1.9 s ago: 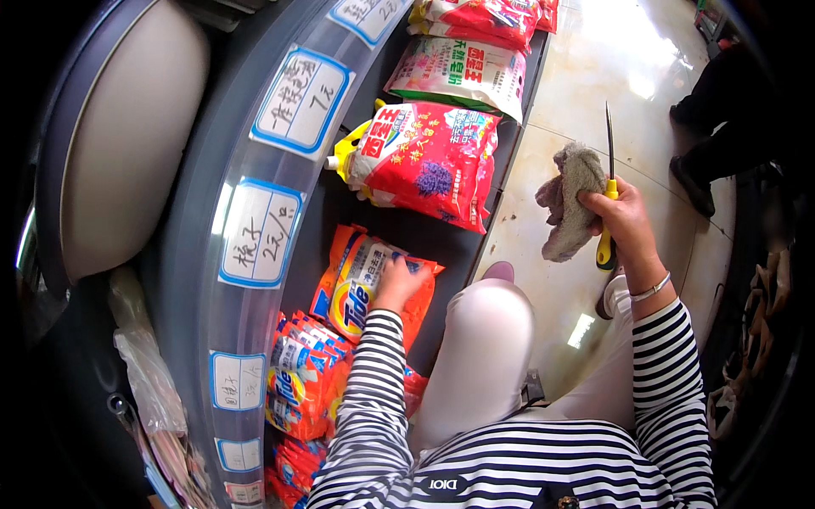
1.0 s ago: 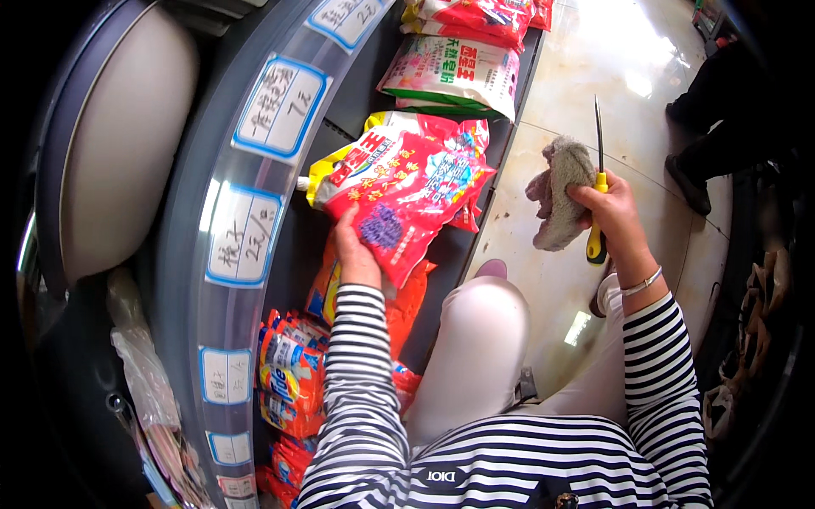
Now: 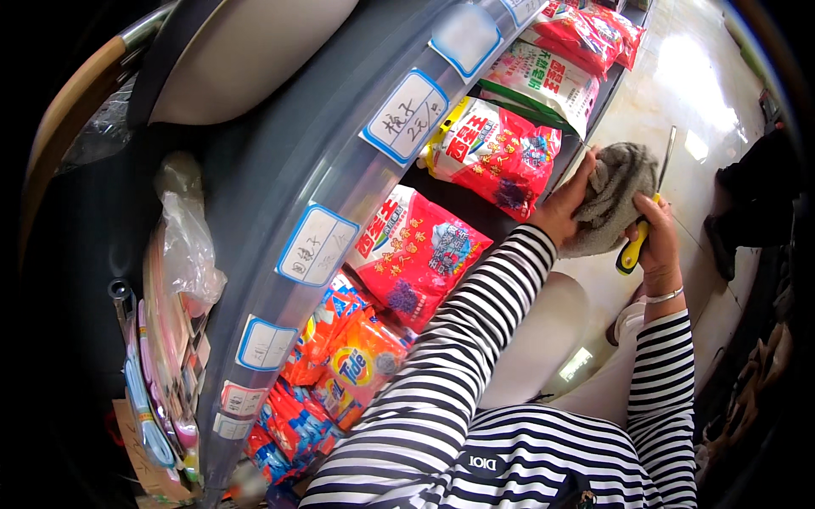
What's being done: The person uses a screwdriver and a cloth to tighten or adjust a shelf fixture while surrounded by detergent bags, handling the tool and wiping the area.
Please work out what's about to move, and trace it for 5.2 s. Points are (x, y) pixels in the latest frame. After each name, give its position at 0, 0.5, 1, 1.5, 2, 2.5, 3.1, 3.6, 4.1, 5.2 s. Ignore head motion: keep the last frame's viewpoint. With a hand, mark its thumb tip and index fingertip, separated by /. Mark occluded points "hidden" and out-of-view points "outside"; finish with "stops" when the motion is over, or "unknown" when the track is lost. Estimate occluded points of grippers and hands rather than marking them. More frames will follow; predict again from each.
grey cloth: (614, 197) (410, 215) (409, 230) (438, 219) (388, 243) (416, 221) (465, 268) (460, 264) hidden (657, 198)
yellow-handled screwdriver: (653, 206) (675, 206) (663, 208) (659, 206) (667, 211) (665, 209) (661, 210) (668, 213) hidden (704, 194)
left hand: (575, 172)/(595, 167) (366, 190)/(357, 183) (385, 222)/(373, 214) (419, 204)/(405, 182) (382, 279)/(355, 267) (422, 226)/(397, 212) (427, 293)/(437, 272) (440, 283)/(431, 262) (617, 215)/(612, 174) (469, 266)/(477, 230)
right hand: (637, 194)/(628, 191) (663, 189)/(651, 185) (644, 195)/(635, 192) (644, 194)/(634, 191) (651, 196)/(640, 195) (652, 196)/(643, 197) (646, 196)/(637, 197) (651, 199)/(641, 197) (666, 189)/(645, 179) (685, 206)/(673, 193)

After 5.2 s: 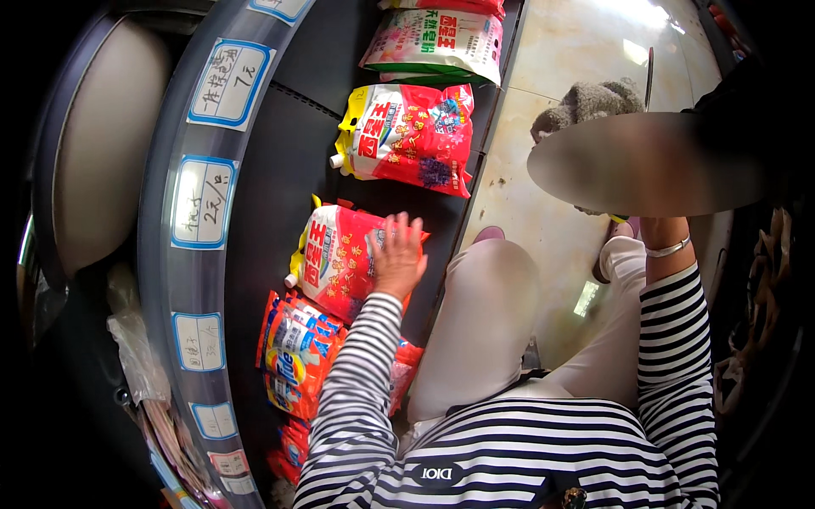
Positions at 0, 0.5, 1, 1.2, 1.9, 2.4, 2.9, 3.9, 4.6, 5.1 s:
grey cloth: (588, 125) (597, 138) (574, 138) (561, 140) (568, 132) (586, 134) (582, 139) (574, 143) (566, 148) (567, 141)
yellow-handled screwdriver: (648, 102) (654, 108) (631, 98) (613, 108) (620, 105) (639, 120) (635, 116) (625, 121) stops
red detergent pouch with spout: (407, 136) (407, 136) (407, 136) (407, 136) (407, 136) (408, 130) (398, 128) (353, 265) (351, 263) (342, 257)
left hand: (422, 257)/(415, 220) (430, 235)/(428, 236) (436, 233)/(435, 234) (436, 230)/(436, 231) (441, 225)/(440, 223) (400, 158)/(405, 167) (388, 145)/(392, 144) (335, 299)/(330, 294) (328, 250)/(310, 240) (347, 236)/(337, 226)
right hand: (628, 123)/(608, 112) (629, 113)/(609, 102) (603, 110)/(584, 98) (588, 112)/(571, 101) (592, 106)/(577, 97) (612, 114)/(597, 102) (612, 114)/(593, 100) (598, 114)/(583, 108) stops

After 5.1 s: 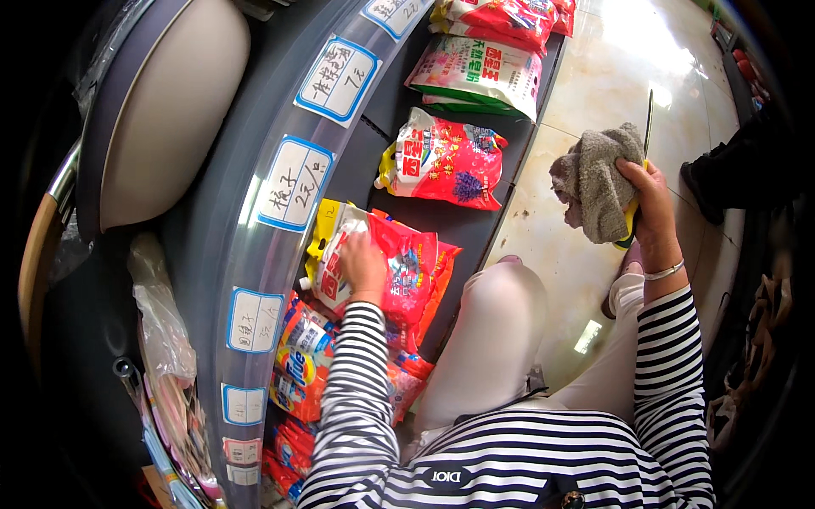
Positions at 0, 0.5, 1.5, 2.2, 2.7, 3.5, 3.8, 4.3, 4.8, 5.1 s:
grey cloth: (599, 182) (600, 183) (588, 182) (629, 179) (634, 201) (616, 203) (624, 200) (646, 213) (596, 154) (594, 156)
yellow-handled screwdriver: (646, 165) (648, 166) (634, 164) (673, 175) (685, 196) (681, 190) (683, 188) (697, 181) (675, 173) (640, 193)
left hand: (380, 245)/(370, 233) (450, 248)/(449, 243) (384, 263)/(358, 250) (448, 200)/(439, 182) (607, 168)/(610, 174) (548, 125)/(560, 132) (580, 146)/(575, 147) (621, 164)/(648, 186) (578, 134)/(594, 134) (584, 147)/(596, 141)
right hand: (624, 161)/(612, 152) (624, 161)/(611, 152) (611, 158)/(600, 154) (655, 160)/(645, 150) (668, 183)/(661, 195) (663, 186)/(647, 175) (671, 179)/(649, 167) (693, 178)/(664, 164) (670, 173)/(663, 168) (638, 196)/(632, 183)

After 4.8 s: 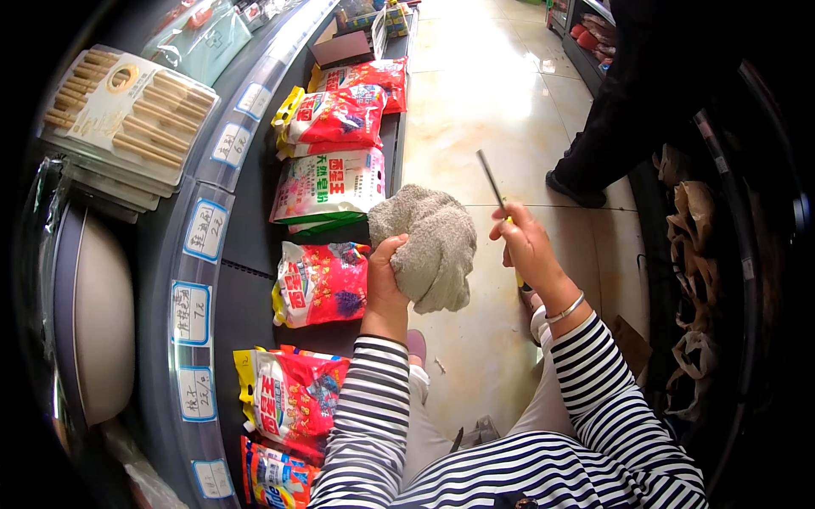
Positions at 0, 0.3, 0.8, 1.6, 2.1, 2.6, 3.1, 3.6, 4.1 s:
grey cloth: (427, 244) (425, 247) (425, 254) (416, 253) (418, 252) (412, 254) (437, 264) (423, 265) (422, 263)
yellow-handled screwdriver: (508, 219) (480, 256) (485, 261) (481, 264) (483, 258) (509, 238) (468, 287) (457, 281) (458, 278)
left hand: (403, 235)/(420, 225) (411, 245)/(423, 232) (405, 246)/(420, 228) (388, 241)/(410, 225) (391, 239)/(412, 224) (388, 239)/(404, 230) (432, 240)/(434, 232) (406, 230)/(416, 226) (411, 231)/(417, 222)
right hand: (501, 225)/(496, 220) (477, 262)/(471, 250) (484, 265)/(474, 264) (476, 269)/(464, 270) (483, 262)/(468, 250) (497, 249)/(487, 238) (458, 282)/(455, 300) (472, 282)/(448, 296) (479, 280)/(449, 289)

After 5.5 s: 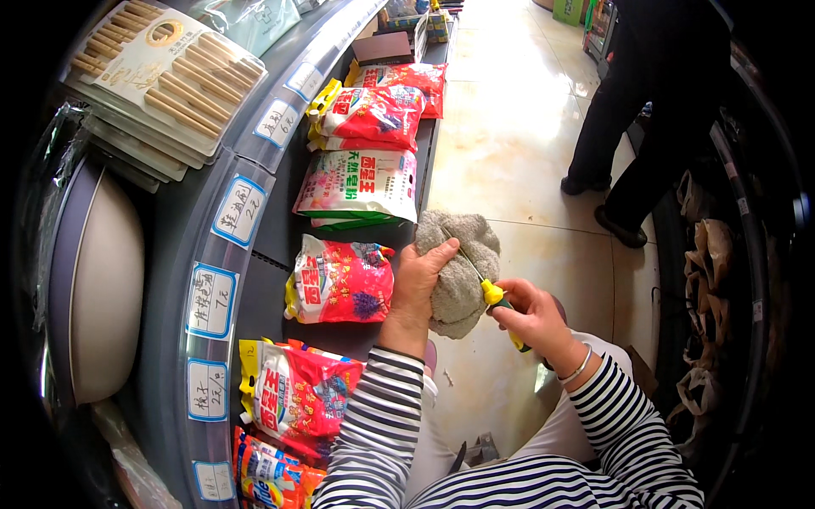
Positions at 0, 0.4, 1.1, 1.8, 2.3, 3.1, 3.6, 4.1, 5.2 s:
grey cloth: (458, 271) (458, 272) (456, 274) (482, 272) (479, 272) (489, 275) (501, 270) (499, 269) (495, 258)
yellow-handled screwdriver: (489, 290) (490, 289) (488, 290) (535, 246) (543, 229) (541, 239) (550, 238) (548, 235) (538, 226)
red detergent pouch with spout: (340, 280) (340, 280) (340, 280) (340, 280) (340, 280) (340, 280) (342, 281) (347, 267) (311, 402)
left hand: (453, 239)/(453, 232) (453, 238)/(452, 229) (456, 242)/(445, 229) (463, 227)/(479, 229) (469, 224)/(480, 220) (360, 246)/(363, 253) (341, 291)/(346, 316) (332, 272)/(332, 269) (279, 431)/(278, 423)
right hand: (494, 311)/(492, 290) (494, 311)/(490, 294) (494, 311)/(488, 295) (525, 256)/(515, 242) (527, 236)/(519, 233) (520, 244)/(507, 241) (532, 246)/(518, 239) (531, 242)/(518, 238) (513, 265)/(509, 231)

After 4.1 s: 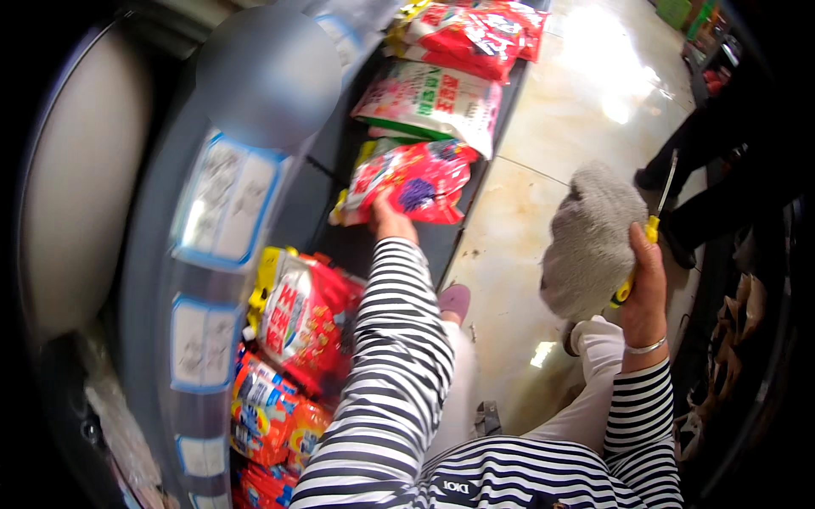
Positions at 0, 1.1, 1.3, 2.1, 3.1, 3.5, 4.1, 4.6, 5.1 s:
grey cloth: (591, 242) (577, 226) (572, 229) (571, 246) stops
yellow-handled screwdriver: (652, 227) (631, 211) (629, 213) (631, 226) stops
red detergent pouch with spout: (407, 185) (329, 325) (327, 319) (321, 323) (315, 328) stops
left hand: (388, 186)/(388, 183) (284, 352)/(285, 343) (284, 346)/(285, 338) (288, 317)/(265, 306) (360, 291)/(359, 294) (381, 313)/(378, 305) (355, 234)/(355, 246) (371, 329)/(354, 319) (348, 327)/(346, 319)
right hand: (636, 227)/(618, 216) (594, 241)/(598, 203) (593, 245)/(596, 207) (608, 220)/(591, 221) (609, 224)/(602, 231) (609, 223)/(599, 230) (611, 221)/(600, 222) stops

